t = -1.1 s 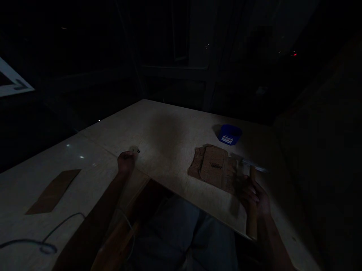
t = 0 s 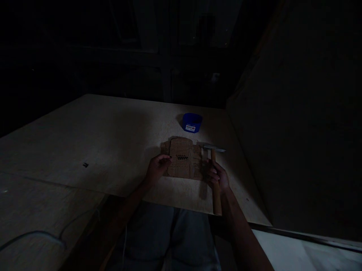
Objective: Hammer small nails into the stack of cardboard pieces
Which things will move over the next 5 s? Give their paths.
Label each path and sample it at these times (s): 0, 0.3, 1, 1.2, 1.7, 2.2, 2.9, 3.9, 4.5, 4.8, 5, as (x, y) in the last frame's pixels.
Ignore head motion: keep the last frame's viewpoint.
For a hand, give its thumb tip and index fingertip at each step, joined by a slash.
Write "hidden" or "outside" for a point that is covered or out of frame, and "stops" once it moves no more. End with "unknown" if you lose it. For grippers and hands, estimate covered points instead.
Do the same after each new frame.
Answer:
wooden-handled hammer: (215, 173) (214, 173) (214, 173) (214, 173) (213, 173) (214, 173) (213, 174) (195, 175) (194, 175) (198, 176) (196, 166)
small dark nail: (170, 157) (174, 156) (178, 158) (177, 157) (178, 158) (178, 157) (177, 158) (178, 157) (178, 158) hidden hidden
left hand: (173, 159)/(170, 160) (175, 158)/(173, 158) (176, 159)/(179, 159) (176, 158)/(179, 159) (177, 159)/(180, 160) (178, 159)/(180, 160) (177, 159)/(179, 160) (177, 161)/(180, 161) (177, 161)/(179, 161) (179, 161)/(180, 158) (182, 162)/(182, 155)
right hand: (212, 161)/(209, 162) (210, 161)/(209, 163) (209, 162)/(208, 163) (209, 162)/(208, 162) (209, 162)/(209, 163) (208, 162)/(207, 163) (208, 162)/(208, 163) (186, 171)/(185, 175) (186, 170)/(185, 174) (191, 167)/(190, 172) (193, 157)/(191, 160)

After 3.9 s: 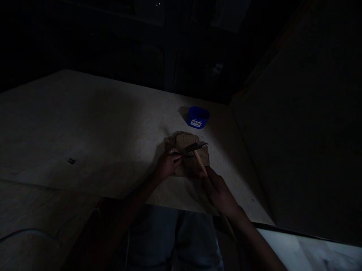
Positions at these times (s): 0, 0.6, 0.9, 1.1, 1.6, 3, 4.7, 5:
wooden-handled hammer: (208, 178) (206, 178) (210, 178) (208, 168) (204, 170) (211, 174) hidden (211, 176)
left hand: (182, 159)/(184, 159) (182, 158)/(184, 159) (185, 160)/(185, 156) (187, 160)/(187, 153) (187, 157)/(187, 155) (158, 143)/(157, 142) (67, 167)/(72, 165) (63, 174)/(72, 171)
right hand: (199, 173)/(195, 176) (198, 172)/(195, 176) (203, 169)/(200, 173) (206, 158)/(201, 160) (205, 157)/(199, 158) (211, 157)/(208, 157) unknown

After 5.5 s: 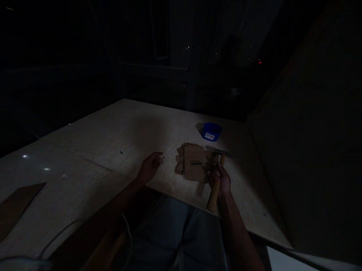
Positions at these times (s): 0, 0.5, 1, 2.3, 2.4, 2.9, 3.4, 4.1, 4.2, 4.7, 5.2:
wooden-handled hammer: (217, 178) (217, 177) (218, 178) (215, 177) (216, 177) (215, 177) (219, 181) (209, 183) (209, 184) (211, 181) (208, 179)
small dark nail: (162, 158) (187, 160) (194, 156) (196, 161) (196, 161) (195, 161) stops
left hand: (160, 161)/(162, 157) (186, 168)/(192, 164) (195, 156)/(193, 156) (195, 162)/(197, 161) (195, 162)/(197, 161) (194, 163)/(195, 157) (194, 163)/(191, 163) (193, 164)/(186, 167) (193, 165)/(186, 167) (192, 164)/(186, 166) (191, 163)/(191, 163)
right hand: (218, 164)/(216, 165) (219, 163)/(216, 165) (220, 163)/(217, 166) (213, 164)/(213, 167) (213, 163)/(214, 167) (214, 163)/(214, 168) (213, 167)/(212, 171) (202, 176)/(201, 177) (202, 176)/(200, 177) (204, 174)/(200, 176) (202, 172)/(199, 174)

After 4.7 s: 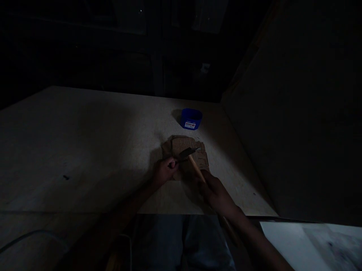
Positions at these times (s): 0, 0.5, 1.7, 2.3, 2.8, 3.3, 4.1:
wooden-handled hammer: (206, 184) (202, 183) (205, 175) (217, 183) (220, 183) (219, 182) (216, 183)
small dark nail: (67, 178) (67, 178) (67, 178) (67, 178) (67, 178) (58, 178) (176, 158)
left hand: (177, 165)/(171, 168) (176, 164)/(176, 163) (181, 162)/(179, 160) (160, 160)/(160, 156) (57, 192)/(49, 186) (61, 182)/(64, 182) (179, 159)/(175, 158)
right hand: (197, 179)/(192, 181) (193, 176)/(190, 178) (202, 164)/(199, 163) (217, 168)/(214, 170) (216, 171)/(215, 174) (216, 171)/(215, 173) (214, 168)/(212, 169)

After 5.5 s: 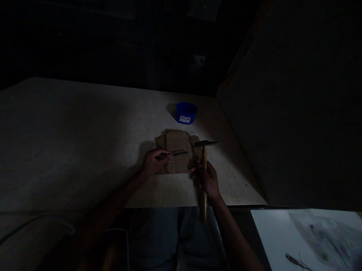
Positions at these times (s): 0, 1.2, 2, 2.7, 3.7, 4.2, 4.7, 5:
wooden-handled hammer: (204, 175) (204, 176) (203, 184) (196, 180) (195, 167) (194, 167) (196, 166) (204, 167)
left hand: (169, 156)/(168, 155) (171, 156)/(172, 155) (171, 157)/(173, 156) (171, 157)/(173, 157) (176, 160)/(175, 154) (175, 156)/(175, 154) stops
right hand: (199, 164)/(198, 163) (200, 164)/(198, 163) (194, 177)/(188, 173) (188, 175)/(184, 174) (191, 159)/(188, 159) (192, 152)/(192, 158) (195, 153)/(192, 154) (206, 152)/(203, 153)

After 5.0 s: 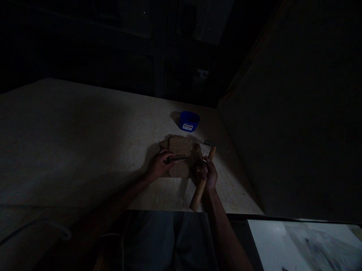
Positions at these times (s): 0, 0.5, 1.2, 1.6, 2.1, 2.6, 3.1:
wooden-handled hammer: (205, 173) (206, 175) (243, 222) (216, 217) (184, 184) (187, 183) (195, 178)
stack of cardboard pieces: (180, 157) (182, 158) (217, 161) (225, 164) stops
left hand: (176, 161)/(175, 157) (178, 172)/(172, 148) (205, 169)/(203, 149) (182, 165)/(179, 155) unknown
right hand: (207, 159)/(204, 160) (209, 160)/(207, 163) (237, 206)/(228, 201) (210, 206)/(205, 189) (183, 178)/(180, 172) (185, 171)/(183, 169) (204, 189)/(199, 182)

